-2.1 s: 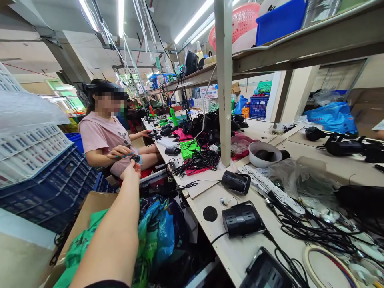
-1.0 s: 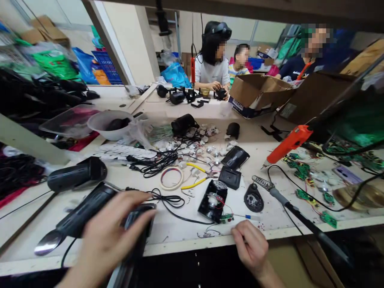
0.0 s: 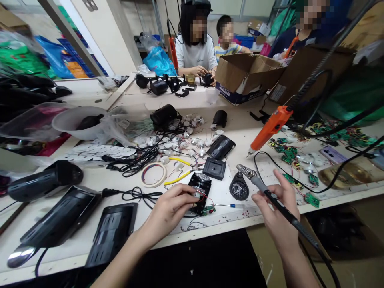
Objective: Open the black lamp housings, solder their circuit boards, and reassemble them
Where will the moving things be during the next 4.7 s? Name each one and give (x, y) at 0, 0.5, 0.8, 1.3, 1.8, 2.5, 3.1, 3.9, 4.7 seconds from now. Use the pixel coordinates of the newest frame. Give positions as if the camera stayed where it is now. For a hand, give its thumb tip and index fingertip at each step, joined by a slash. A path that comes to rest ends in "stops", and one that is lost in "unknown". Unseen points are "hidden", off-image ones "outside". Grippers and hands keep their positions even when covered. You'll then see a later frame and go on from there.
grey and black soldering iron: (277, 205) (270, 238) (229, 224) (227, 225) (229, 223) (227, 218) (228, 211) (220, 208) (217, 208)
small green circuit board: (208, 210) (209, 210) (208, 210) (207, 210) (209, 211) (209, 204) (210, 203) (204, 202) (204, 201)
left hand: (191, 202)/(201, 202) (198, 207)/(208, 209) (198, 208)/(207, 208) (198, 205)/(206, 205) (199, 205)/(205, 204) (204, 203)/(206, 206) (193, 193)/(196, 193) (191, 206)/(194, 207) (194, 205)/(192, 206)
right hand: (253, 190)/(269, 171) (255, 227)/(250, 214) (211, 215)/(215, 202) (215, 213)/(212, 203) (217, 213)/(214, 203) (213, 210)/(216, 198) (216, 197)/(217, 192) (208, 194)/(206, 191) (209, 197)/(205, 192)

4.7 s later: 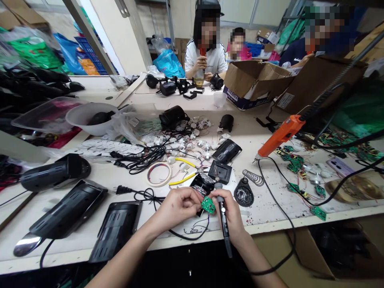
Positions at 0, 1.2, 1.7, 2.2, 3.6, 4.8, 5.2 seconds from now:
grey and black soldering iron: (223, 213) (223, 212) (222, 211) (220, 212) (222, 210) (246, 248) (243, 253)
left hand: (200, 208)/(198, 209) (200, 211)/(201, 210) (198, 210)/(201, 211) (199, 209)/(201, 211) (203, 209)/(209, 200) (207, 210)/(210, 197) (207, 209)/(211, 196)
right hand: (214, 201)/(210, 195) (215, 201)/(211, 195) (214, 199)/(210, 194) (213, 202)/(209, 195) (214, 198)/(210, 192) (235, 244)/(225, 228) (233, 247)/(223, 232)

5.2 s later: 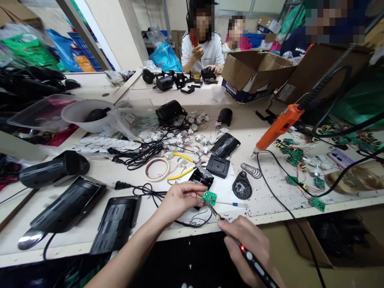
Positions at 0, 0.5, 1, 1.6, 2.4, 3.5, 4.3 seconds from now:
grey and black soldering iron: (239, 243) (252, 245) (248, 241) (230, 214) (237, 217) (238, 235) (240, 233)
right hand: (229, 238)/(219, 224) (243, 240)/(231, 226) (240, 236)/(228, 224) (218, 198)/(216, 187) (225, 204)/(222, 193) (227, 229)/(218, 219) (228, 227)/(220, 218)

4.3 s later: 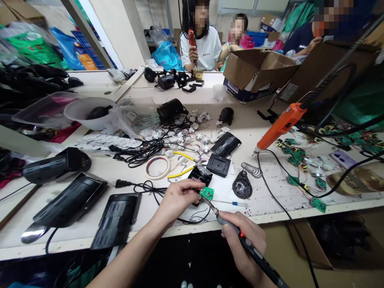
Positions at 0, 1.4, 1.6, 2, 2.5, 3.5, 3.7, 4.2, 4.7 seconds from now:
grey and black soldering iron: (239, 232) (233, 245) (234, 245) (234, 247) (237, 225) (214, 223) (212, 224) (209, 222) (213, 221)
small green circuit board: (207, 193) (208, 193) (209, 193) (209, 195) (208, 195) (197, 198) stops
left hand: (202, 196)/(206, 187) (203, 195)/(207, 186) (204, 195)/(208, 186) (202, 196)/(208, 187) (202, 197)/(206, 187) (191, 203)/(193, 190) (191, 201)/(193, 190) (189, 203)/(193, 192) (190, 201)/(189, 195)
right hand: (227, 226)/(219, 217) (226, 237)/(216, 226) (228, 239)/(217, 227) (229, 242)/(217, 233) (226, 209)/(223, 195) (206, 200)/(200, 195) (205, 201)/(198, 196) (202, 202)/(196, 196) (205, 200)/(199, 195)

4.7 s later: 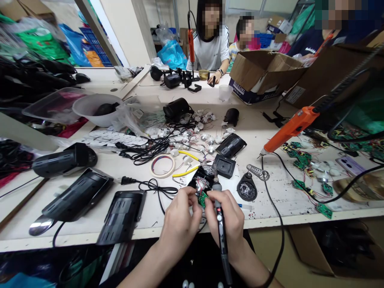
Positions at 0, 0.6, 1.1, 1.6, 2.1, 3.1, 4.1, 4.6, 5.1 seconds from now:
grey and black soldering iron: (220, 222) (223, 222) (225, 223) (228, 223) (242, 217) (235, 194) (235, 195) (270, 234) (259, 227)
small green circuit board: (203, 199) (203, 201) (205, 203) (206, 205) (220, 205) (218, 188) (219, 193) (215, 184) (215, 182)
left hand: (196, 201)/(195, 195) (194, 204)/(195, 199) (196, 206)/(200, 202) (197, 205)/(203, 205) (208, 203)/(222, 197) (216, 189)/(217, 184) (214, 190)/(219, 194) (213, 187)/(221, 183) (213, 189)/(221, 180)
right hand: (211, 200)/(206, 196) (212, 200)/(210, 194) (213, 202)/(211, 196) (216, 202)/(215, 197) (228, 200)/(228, 193) (222, 177)/(221, 171) (222, 178)/(223, 171) (260, 236)/(250, 215) (243, 219)/(238, 208)

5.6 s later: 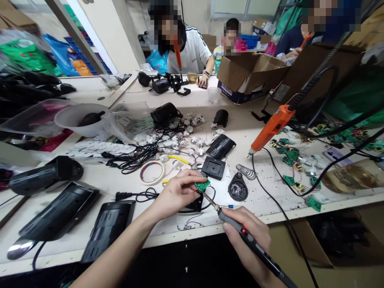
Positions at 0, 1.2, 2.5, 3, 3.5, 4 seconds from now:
grey and black soldering iron: (241, 230) (256, 223) (271, 239) (286, 231) (286, 212) (279, 220)
right hand: (227, 224)/(222, 213) (241, 219)/(236, 209) (264, 223)/(252, 212) (270, 219)/(267, 210) (285, 204)/(283, 210) (268, 211)/(265, 203)

